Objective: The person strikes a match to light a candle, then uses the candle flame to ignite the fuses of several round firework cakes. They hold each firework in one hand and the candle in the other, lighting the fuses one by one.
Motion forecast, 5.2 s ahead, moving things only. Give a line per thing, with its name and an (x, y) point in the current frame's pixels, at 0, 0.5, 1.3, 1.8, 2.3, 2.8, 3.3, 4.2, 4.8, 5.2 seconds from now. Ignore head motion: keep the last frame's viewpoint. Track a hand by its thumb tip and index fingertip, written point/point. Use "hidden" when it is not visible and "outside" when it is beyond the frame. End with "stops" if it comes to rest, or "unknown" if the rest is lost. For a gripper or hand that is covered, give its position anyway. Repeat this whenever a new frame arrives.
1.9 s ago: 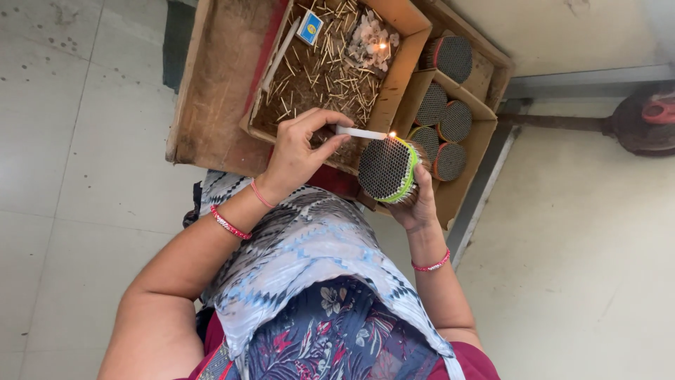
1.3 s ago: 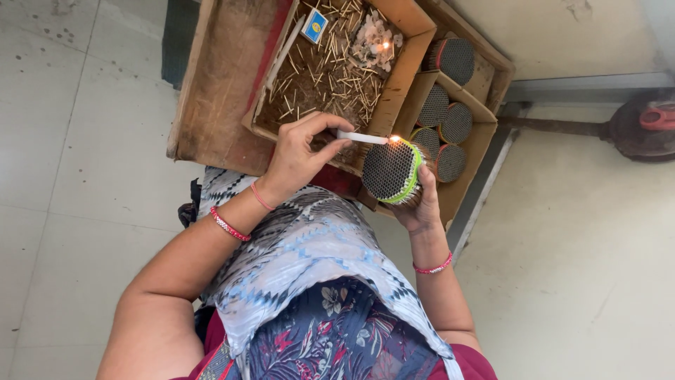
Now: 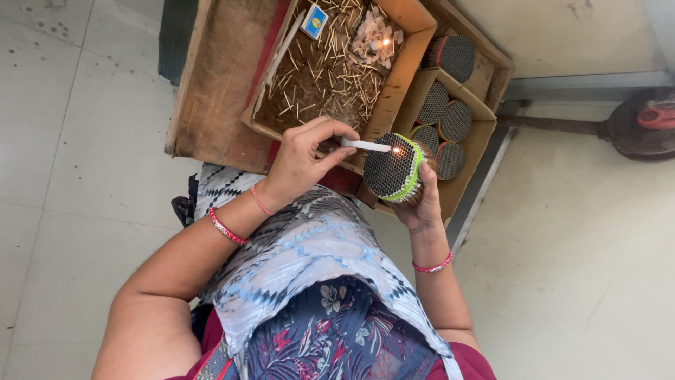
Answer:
thin white lit candle: (366, 146) (361, 141) (362, 149) (359, 144) (356, 142) (374, 158) (371, 152) (367, 146) (361, 151) (349, 143)
left hand: (352, 151)/(354, 137) (347, 147)/(349, 134) (349, 153)/(350, 141) (345, 150)/(346, 137) (344, 149)/(343, 136) (357, 164)/(360, 149) (357, 160)/(359, 147) (352, 154)/(354, 141) (349, 160)/(351, 147) (338, 150)/(338, 138)

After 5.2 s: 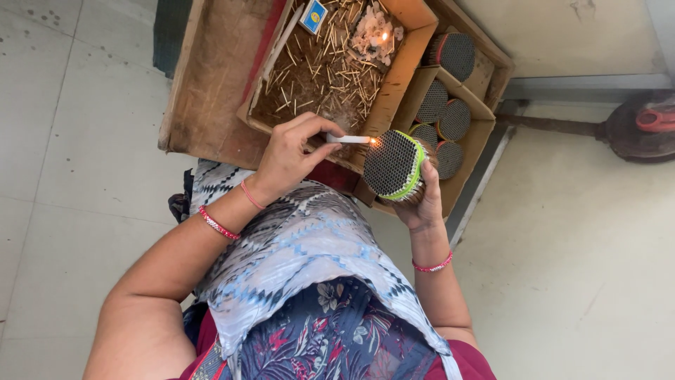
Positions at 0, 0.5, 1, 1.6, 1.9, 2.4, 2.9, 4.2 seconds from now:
thin white lit candle: (349, 139) (372, 162) (354, 143) (349, 143) (350, 146) (356, 153) (363, 160) (354, 154)
left hand: (338, 147)/(338, 135) (355, 167)/(357, 154) (340, 148)/(340, 138) (335, 147)/(335, 135) (336, 150)/(336, 138) (342, 158)/(343, 146) (347, 167)/(350, 153) (342, 161)/(342, 148)
right hand: (429, 162)/(401, 148) (429, 157)/(402, 145) (430, 163)/(405, 147) (436, 161)/(408, 142) (440, 158)/(412, 140) (438, 159)/(411, 141) (435, 159)/(410, 144) (442, 158)/(414, 141)

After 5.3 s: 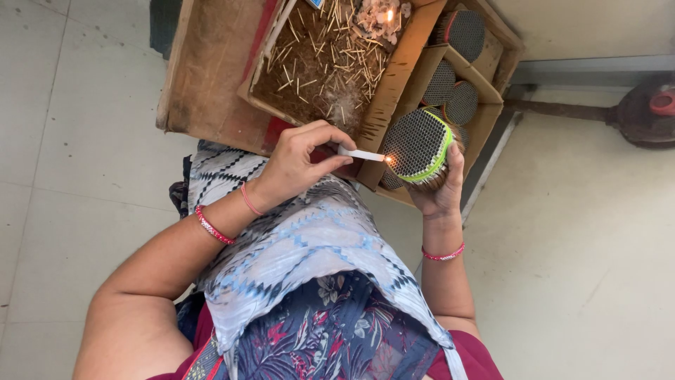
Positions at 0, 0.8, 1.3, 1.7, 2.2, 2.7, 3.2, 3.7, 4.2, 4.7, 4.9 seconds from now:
thin white lit candle: (362, 154) (371, 157) (368, 150) (369, 151) (371, 151) (380, 151) (373, 137) (375, 135) (366, 142) (376, 162) (375, 165)
round firework bundle with lime-green band: (418, 148) (413, 152) (410, 154) (407, 155) (404, 156) (401, 158) (399, 163) (397, 164) (409, 156) (413, 157) (439, 164)
left hand: (347, 160)/(350, 146) (354, 163)/(356, 150) (354, 157)/(355, 143) (353, 158)/(355, 144) (354, 157)/(357, 142) (360, 156)/(362, 140) (358, 143)/(357, 130) (358, 140)/(358, 127) (350, 145)/(350, 133) (357, 163)/(360, 149) (355, 169)/(359, 155)
right hand: (457, 146)/(427, 127) (448, 150)/(418, 133) (444, 151)/(415, 133) (441, 152)/(412, 134) (439, 154)/(411, 136) (436, 155)/(408, 139) (434, 161)/(406, 139) (431, 163)/(404, 143) (447, 155)/(417, 134) (451, 156)/(423, 136) (476, 169)/(446, 145)

